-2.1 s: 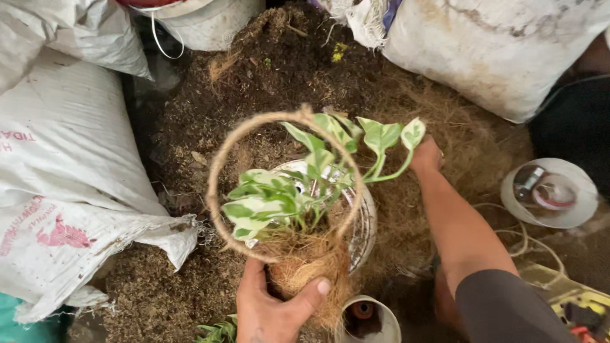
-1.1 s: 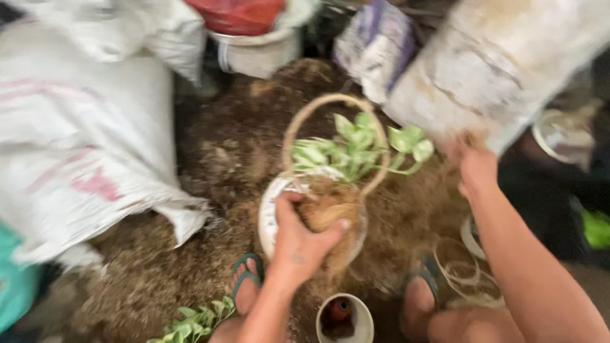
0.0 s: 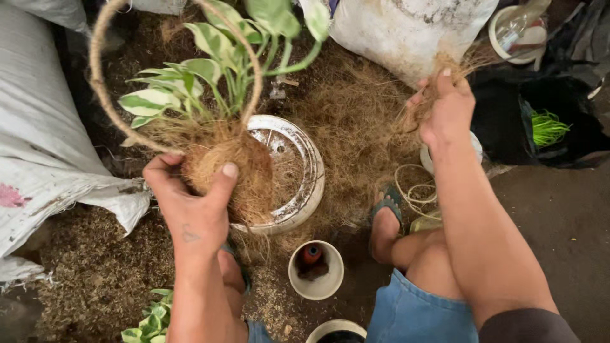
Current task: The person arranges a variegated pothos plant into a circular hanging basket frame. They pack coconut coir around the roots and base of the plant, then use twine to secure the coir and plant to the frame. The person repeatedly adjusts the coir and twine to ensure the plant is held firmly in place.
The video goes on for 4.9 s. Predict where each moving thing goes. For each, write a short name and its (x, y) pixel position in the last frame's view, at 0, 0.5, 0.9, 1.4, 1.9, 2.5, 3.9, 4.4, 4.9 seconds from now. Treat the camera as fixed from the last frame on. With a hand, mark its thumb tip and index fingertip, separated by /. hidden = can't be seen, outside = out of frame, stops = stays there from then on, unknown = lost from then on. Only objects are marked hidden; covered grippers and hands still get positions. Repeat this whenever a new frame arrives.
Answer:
variegated pothos in coir ball with twine hoop: (210, 110) (210, 109) (217, 112) (261, 113) (292, 118) (294, 120) (298, 132) (307, 135) (299, 127)
tuft of brown coconut coir: (437, 81) (391, 85) (402, 66) (381, 85) (302, 137) (285, 143) (286, 156) (288, 176) hidden
left hand: (227, 168)/(178, 157) (230, 165)/(178, 152) (240, 167)/(186, 151) (280, 174)/(235, 146) (294, 182)/(258, 145) (296, 191)/(269, 144) (302, 191)/(261, 152) (303, 194)/(271, 155) (293, 195)/(255, 155)
right hand: (447, 72)/(439, 73) (389, 92)/(384, 80) (400, 72)/(397, 82) (388, 89)/(387, 77) (310, 152)/(318, 136) (297, 159)/(298, 145) (300, 165)/(276, 146) (307, 171)/(281, 144) (281, 167)/(287, 134)

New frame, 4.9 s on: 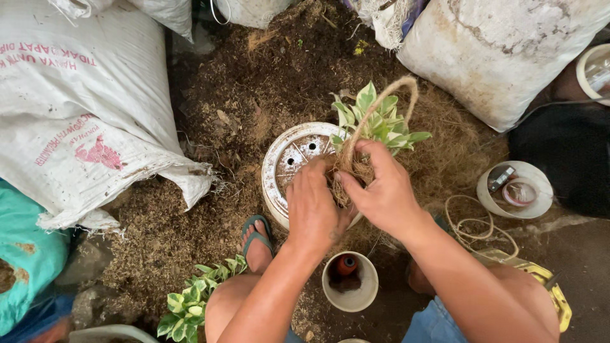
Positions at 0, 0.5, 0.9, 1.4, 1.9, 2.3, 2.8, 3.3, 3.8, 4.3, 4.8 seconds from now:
variegated pothos in coir ball with twine hoop: (367, 141) (351, 135) (346, 137) (330, 140) (332, 144) (325, 140) (328, 141) (322, 147) (331, 149) (323, 152) (317, 147)
left hand: (347, 203)/(322, 159) (337, 198)/(314, 160) (343, 188)/(306, 152) (341, 198)/(301, 157) (332, 197)/(309, 156) (333, 180)/(306, 151) (329, 181)/(300, 157) (332, 191)/(303, 161) (332, 199)/(302, 178) (325, 195)/(296, 168) (321, 192)/(292, 167)
right hand: (344, 174)/(355, 145) (342, 182)/(355, 154) (346, 178)/(351, 143) (340, 176)/(342, 163) (339, 182)/(343, 169) (342, 185)/(340, 173) (351, 176)/(346, 157) (343, 186)/(337, 160) (333, 190)/(327, 158) (335, 183)/(334, 174) (333, 205)/(324, 193)

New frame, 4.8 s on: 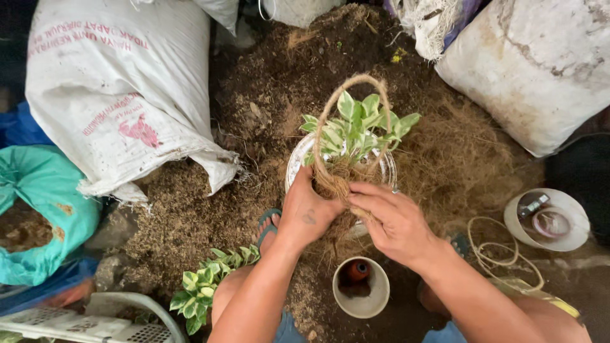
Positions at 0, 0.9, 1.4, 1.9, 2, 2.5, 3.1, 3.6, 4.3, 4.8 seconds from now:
variegated pothos in coir ball with twine hoop: (350, 152) (348, 163) (345, 167) (336, 164) (334, 163) (328, 156) (352, 144) (373, 136) (380, 136) (379, 133)
left hand: (349, 197)/(322, 169) (338, 191)/(321, 172) (328, 187)/(328, 177) (329, 181)/(311, 178) (328, 182)/(314, 180) (337, 188)/(327, 170) (354, 197)/(314, 139) (355, 186)/(329, 166) (348, 177)/(336, 174) (340, 173)/(332, 165)
right hand: (359, 211)/(352, 198) (364, 205)/(360, 193) (357, 221)/(346, 205) (349, 230)/(340, 213) (345, 230)/(338, 213) (337, 234)/(336, 208) (359, 201)/(374, 152) (372, 176)/(375, 154) (371, 175)/(383, 144) (366, 174)/(390, 140)

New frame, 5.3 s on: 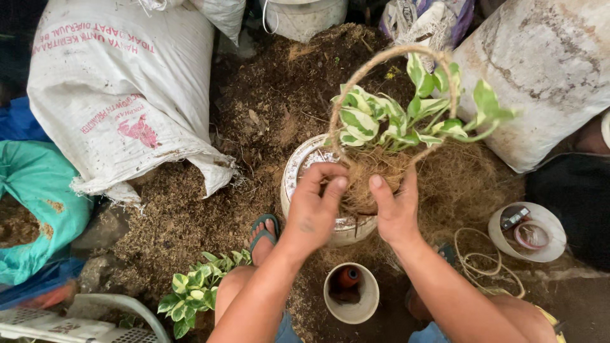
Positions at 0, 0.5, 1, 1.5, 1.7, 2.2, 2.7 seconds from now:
variegated pothos in coir ball with twine hoop: (384, 141) (389, 143) (379, 153) (372, 155) (373, 157) (382, 150) (379, 157)
left hand: (342, 178)/(344, 171) (351, 180)/(350, 175) (342, 185)/(343, 175) (337, 176)/(335, 172) (340, 177)/(328, 171) (348, 181)/(345, 161) (354, 188)/(355, 176)
right hand: (375, 179)/(393, 150) (384, 181)/(396, 149) (388, 192)/(378, 160) (384, 196)/(372, 164) (383, 197)/(371, 165) (382, 186)/(376, 161) (372, 197)/(384, 157)

